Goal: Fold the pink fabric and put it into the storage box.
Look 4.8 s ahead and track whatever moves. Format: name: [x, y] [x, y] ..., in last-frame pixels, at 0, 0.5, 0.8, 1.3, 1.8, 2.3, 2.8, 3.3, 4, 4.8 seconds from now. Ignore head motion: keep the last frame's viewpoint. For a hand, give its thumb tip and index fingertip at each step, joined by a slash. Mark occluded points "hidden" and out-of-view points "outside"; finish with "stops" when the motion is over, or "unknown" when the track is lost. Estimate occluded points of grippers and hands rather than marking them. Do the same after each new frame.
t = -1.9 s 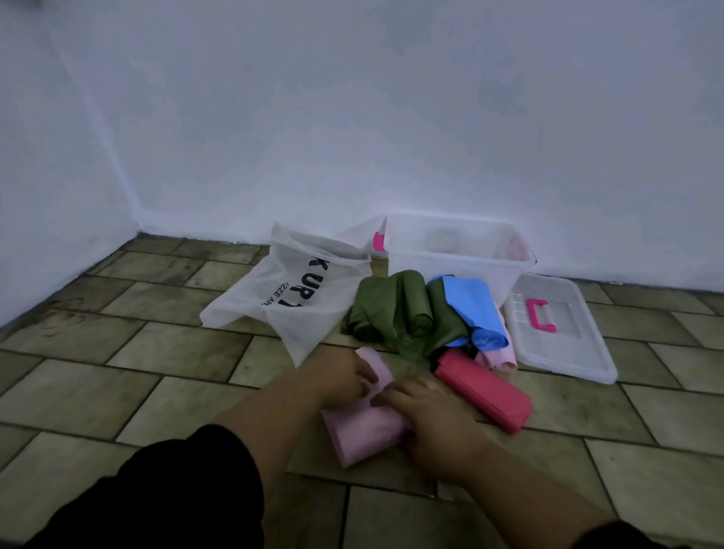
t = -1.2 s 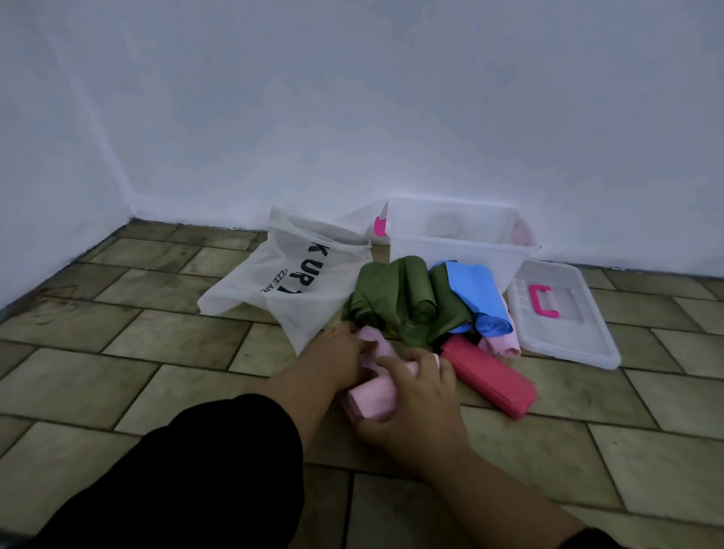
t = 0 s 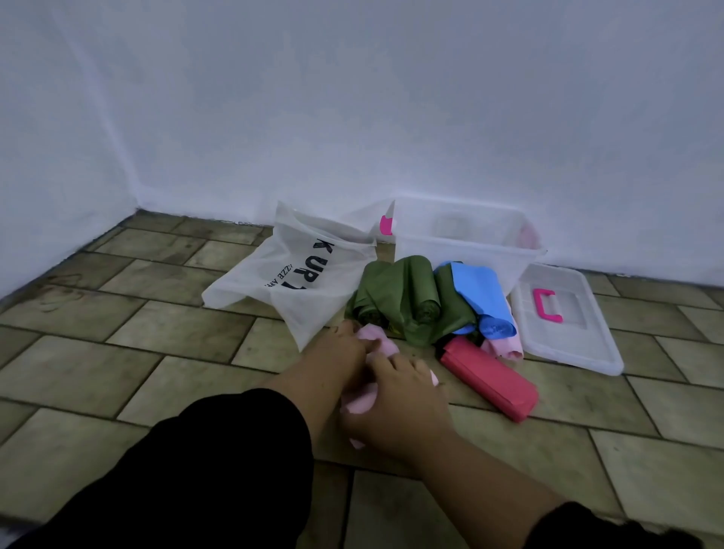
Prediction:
pink fabric roll: [363, 396] [377, 399] [377, 395] [389, 434] [390, 429] [404, 431] [414, 433] [411, 423] [413, 411] [402, 404]
left hand: [381, 350]/[364, 332] [380, 367]/[379, 333] [379, 349]/[387, 315] [396, 384]/[398, 372] [400, 381]/[396, 364] [405, 439]/[399, 411] [415, 457]/[415, 416] [409, 423]/[408, 395] [406, 431]/[411, 392] [397, 383]/[378, 378]
right hand: [353, 422]/[365, 370] [357, 443]/[378, 420] [355, 441]/[376, 418] [423, 444]/[400, 410] [425, 433]/[410, 404] [420, 439]/[412, 417] [423, 418]/[427, 420] [434, 446]/[420, 415] [423, 425]/[417, 389] [395, 413]/[408, 416]

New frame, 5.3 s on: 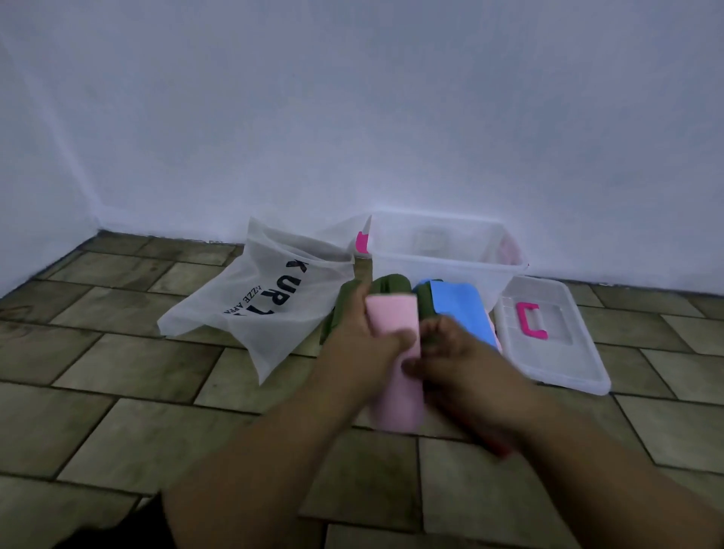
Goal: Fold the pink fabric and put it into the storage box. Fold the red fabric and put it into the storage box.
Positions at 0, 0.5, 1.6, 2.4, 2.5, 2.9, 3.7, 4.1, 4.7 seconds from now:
pink fabric roll: [398, 364] [421, 232] [394, 251] stops
red fabric roll: [493, 446] [493, 446] [493, 446] [445, 452] [441, 446] [460, 452] [429, 457] [433, 442] [432, 443]
left hand: [413, 332]/[371, 270] [388, 261]/[369, 231] [412, 283]/[414, 286] [415, 422]/[407, 423] [407, 414]/[401, 425] [466, 463]/[465, 418] [393, 432]/[406, 398] [431, 474]/[429, 435] [414, 448]/[407, 422]
right hand: [402, 365]/[405, 340] [427, 235]/[431, 231] [492, 386]/[489, 382] [396, 513]/[446, 382] [397, 486]/[443, 377] [421, 477]/[438, 389] [447, 479]/[425, 415] [444, 461]/[446, 434] [438, 463]/[432, 424]

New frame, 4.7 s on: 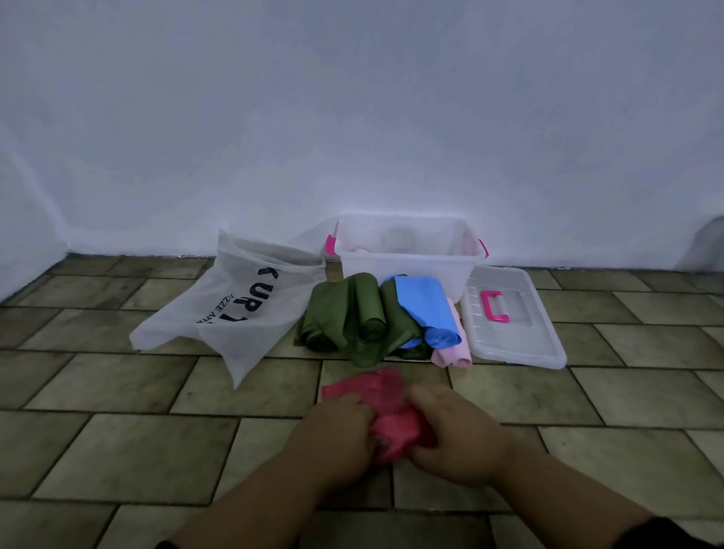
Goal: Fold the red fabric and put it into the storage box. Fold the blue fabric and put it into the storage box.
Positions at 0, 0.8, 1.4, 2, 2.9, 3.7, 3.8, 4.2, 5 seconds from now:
red fabric roll: [390, 421] [377, 410] [348, 422] [410, 215] [375, 252] stops
blue fabric roll: [429, 309] [429, 309] [429, 309] [429, 309] [429, 309] [454, 344] [452, 400] [402, 421] [373, 417]
left hand: [384, 432]/[378, 410] [362, 396]/[352, 380] [348, 398]/[331, 376] [373, 235]/[348, 228] [367, 251]/[336, 228] [357, 424]/[322, 363] [358, 423]/[322, 362] [337, 388]/[326, 377] [360, 400]/[342, 374]
right hand: [404, 443]/[398, 408] [391, 423]/[380, 395] [361, 444]/[358, 441] [411, 222]/[418, 209] [385, 257]/[381, 257] [451, 339]/[455, 340] [446, 392]/[444, 384] [401, 419]/[414, 397] [332, 455]/[382, 362]

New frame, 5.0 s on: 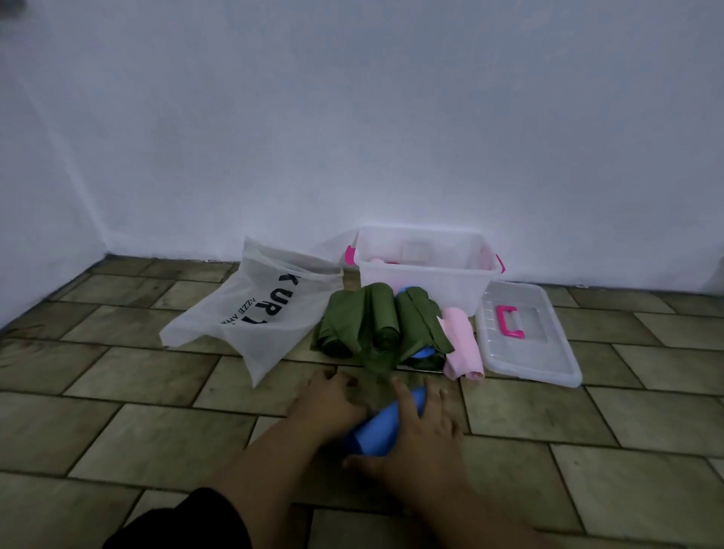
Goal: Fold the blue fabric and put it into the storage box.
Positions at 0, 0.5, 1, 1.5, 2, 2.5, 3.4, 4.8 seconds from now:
blue fabric roll: [385, 423] [410, 445] [395, 441] [394, 442] [388, 434] [380, 440] [435, 228] [415, 262]
left hand: [372, 405]/[356, 380] [395, 427]/[362, 375] [374, 407]/[344, 358] [394, 423]/[380, 396] [373, 413]/[375, 408] [370, 408]/[345, 411] [386, 243]/[371, 236] [362, 421]/[325, 371]
right hand: [344, 457]/[395, 370] [382, 484]/[409, 400] [390, 501]/[398, 414] [416, 448]/[397, 418] [404, 436]/[398, 407] [382, 444]/[395, 432] [446, 232]/[445, 228] [442, 351]/[457, 333]

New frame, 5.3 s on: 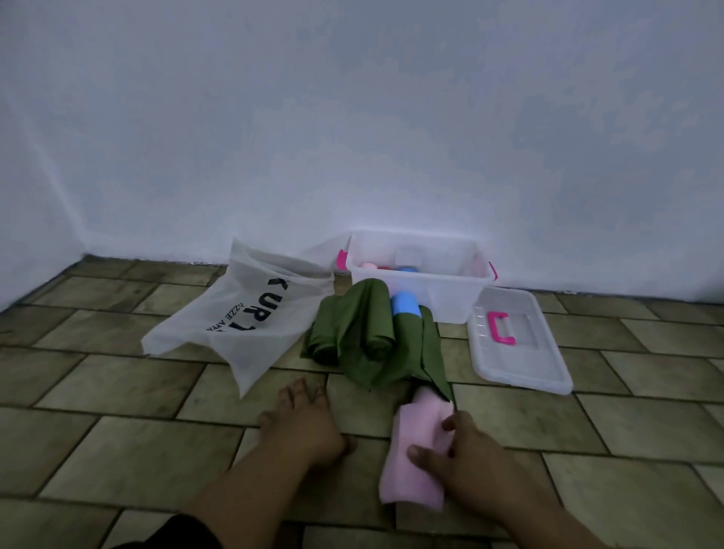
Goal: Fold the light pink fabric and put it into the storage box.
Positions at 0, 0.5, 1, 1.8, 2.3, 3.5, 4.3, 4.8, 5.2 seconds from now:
light pink fabric roll: [416, 449] [401, 442] [383, 453] [384, 435] [397, 440] [403, 452] [400, 437] [394, 458] [396, 445]
left hand: [355, 436]/[317, 375] [396, 410]/[384, 404] [380, 435]/[367, 407] [359, 419]/[375, 403] [358, 409]/[366, 390] [398, 442]/[400, 434] [386, 428]/[389, 409] [389, 435]/[364, 419] [397, 421]/[379, 400]
right hand: [409, 446]/[442, 414] [406, 414]/[417, 413] [397, 472]/[377, 429] [367, 479]/[386, 403] [386, 482]/[401, 424] [413, 459]/[408, 437] [414, 447]/[401, 413] [396, 459]/[405, 460] [405, 467]/[411, 450]

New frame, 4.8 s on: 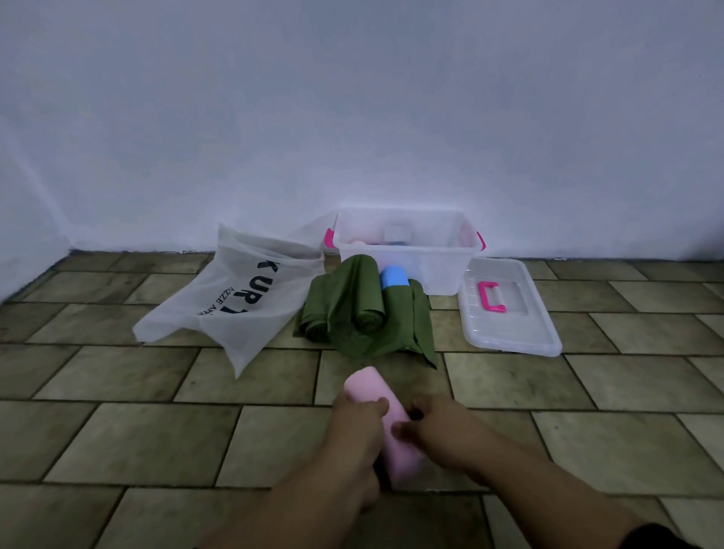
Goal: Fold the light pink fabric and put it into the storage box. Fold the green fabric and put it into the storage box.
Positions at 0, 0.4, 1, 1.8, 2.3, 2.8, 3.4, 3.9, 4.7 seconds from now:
light pink fabric roll: [387, 423] [387, 410] [435, 218] [417, 245] [417, 245] [417, 245] [417, 245] [417, 245] hidden
green fabric roll: [368, 295] [368, 295] [368, 295] [368, 295] [350, 300] [370, 299] [349, 296] [363, 407] [337, 346]
left hand: [380, 402]/[357, 390] [388, 388]/[370, 369] [362, 238]/[331, 231] [359, 234]/[328, 220] [348, 410]/[309, 353] [315, 297]/[356, 334] [321, 231]/[317, 202] [374, 368]/[341, 307] [264, 254]/[234, 219]
right hand: [388, 424]/[398, 425] [395, 429]/[401, 414] [443, 221]/[436, 208] [411, 230]/[413, 227] [351, 289]/[365, 266] [380, 295]/[373, 280] [399, 383]/[356, 350] [393, 425]/[368, 375] [346, 432]/[358, 385]

